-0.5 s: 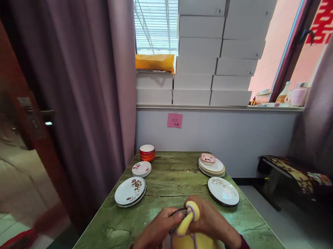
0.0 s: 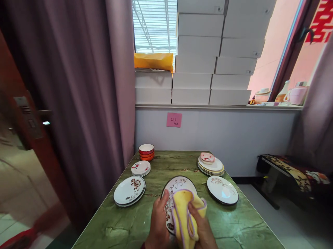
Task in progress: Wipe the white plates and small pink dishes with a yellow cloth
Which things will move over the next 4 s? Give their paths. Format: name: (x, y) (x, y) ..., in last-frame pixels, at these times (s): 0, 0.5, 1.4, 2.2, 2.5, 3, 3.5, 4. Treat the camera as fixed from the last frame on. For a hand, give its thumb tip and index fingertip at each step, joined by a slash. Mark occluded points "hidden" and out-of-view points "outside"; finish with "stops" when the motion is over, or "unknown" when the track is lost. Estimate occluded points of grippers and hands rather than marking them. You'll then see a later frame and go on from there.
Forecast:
yellow cloth with purple trim: (186, 216) (194, 215) (190, 217) (178, 216) (176, 217) (175, 224) (184, 200) (177, 197)
white floral plate with dark rim: (178, 202) (183, 204) (178, 210) (176, 218) (173, 215) (177, 215) (178, 221) (179, 231)
right hand: (189, 204)/(184, 202) (195, 200)/(194, 198) (191, 204)/(192, 196) (182, 218)/(184, 202) (183, 229)/(176, 211) (170, 243)/(177, 216) (185, 214)/(184, 200) (179, 211)/(176, 196)

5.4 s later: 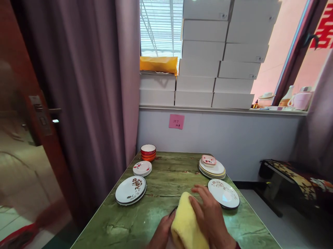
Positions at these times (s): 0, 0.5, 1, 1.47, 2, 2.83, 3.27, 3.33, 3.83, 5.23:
yellow cloth with purple trim: (186, 224) (189, 223) (184, 217) (200, 222) (189, 212) (185, 210) (185, 209) (183, 209) (185, 196) (194, 218)
white floral plate with dark rim: (174, 235) (173, 231) (179, 198) (186, 221) (180, 197) (182, 208) (183, 214) (183, 216) (185, 228) (174, 228)
left hand: (171, 205)/(177, 204) (180, 205)/(181, 215) unknown
right hand: (193, 199)/(190, 190) (186, 218)/(183, 208) (191, 202)/(186, 206) (196, 202)/(192, 195) (195, 192)/(192, 189) (181, 217)/(182, 203) (187, 212)/(190, 195) (184, 219)/(188, 197) (187, 211)/(179, 196) (185, 211)/(185, 201)

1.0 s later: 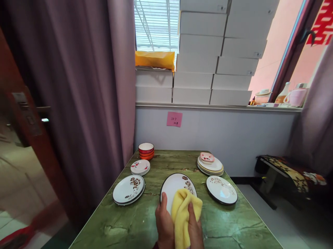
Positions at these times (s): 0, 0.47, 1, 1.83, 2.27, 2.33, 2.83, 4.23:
yellow cloth with purple trim: (184, 216) (199, 220) (188, 211) (184, 209) (184, 208) (183, 208) (184, 195) (194, 218)
white floral plate with dark rim: (178, 197) (186, 221) (179, 196) (181, 207) (182, 213) (182, 215) (185, 228) (174, 229)
right hand: (190, 200)/(185, 204) (195, 201)/(192, 194) (194, 191)/(191, 188) (180, 216)/(181, 202) (186, 211)/(189, 193) (183, 219)/(187, 196) (186, 210)/(178, 196) (185, 211)/(184, 200)

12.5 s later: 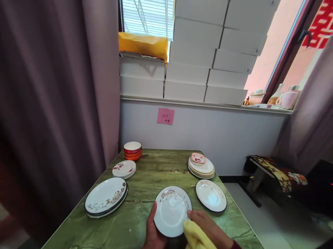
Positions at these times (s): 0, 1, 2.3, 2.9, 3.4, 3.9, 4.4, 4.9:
yellow cloth with purple trim: (197, 237) (174, 198) hidden (184, 201) (193, 198) (208, 194) (199, 199) (196, 206)
white floral plate with dark rim: (173, 211) (175, 216) (174, 205) (168, 211) (172, 201) (182, 195) stops
left hand: (160, 204)/(169, 197) (165, 199)/(175, 194) (160, 203)/(164, 195) (161, 203)/(163, 196) (163, 183)/(172, 180) (169, 175)/(179, 174) (174, 186)/(179, 182) (173, 192)/(172, 185)
right hand: (187, 207)/(192, 226) (169, 199)/(168, 183) unknown

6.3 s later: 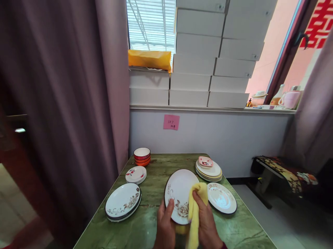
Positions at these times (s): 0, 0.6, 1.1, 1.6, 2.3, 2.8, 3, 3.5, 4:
yellow cloth with purple trim: (196, 209) (179, 203) (198, 191) (175, 198) (190, 209) (207, 204) (198, 207) (193, 204) (199, 204)
white floral plate with dark rim: (182, 196) (165, 194) (164, 206) (177, 223) (175, 201) (190, 212) (187, 226) (177, 200) (182, 211)
left hand: (173, 198)/(168, 190) (157, 192)/(162, 188) (153, 192)/(158, 188) (169, 200)/(172, 197) (168, 192)/(167, 190) (176, 204)/(178, 200) (183, 213)/(184, 205) (169, 191)/(166, 189) (173, 198)/(178, 197)
right hand: (193, 191)/(190, 188) (175, 192)/(178, 190) (196, 196)/(204, 182) (170, 200)/(174, 191) (188, 203)/(182, 203) (200, 200)/(198, 192) (194, 214)/(190, 205) (191, 190)/(188, 186) (192, 196)/(190, 190)

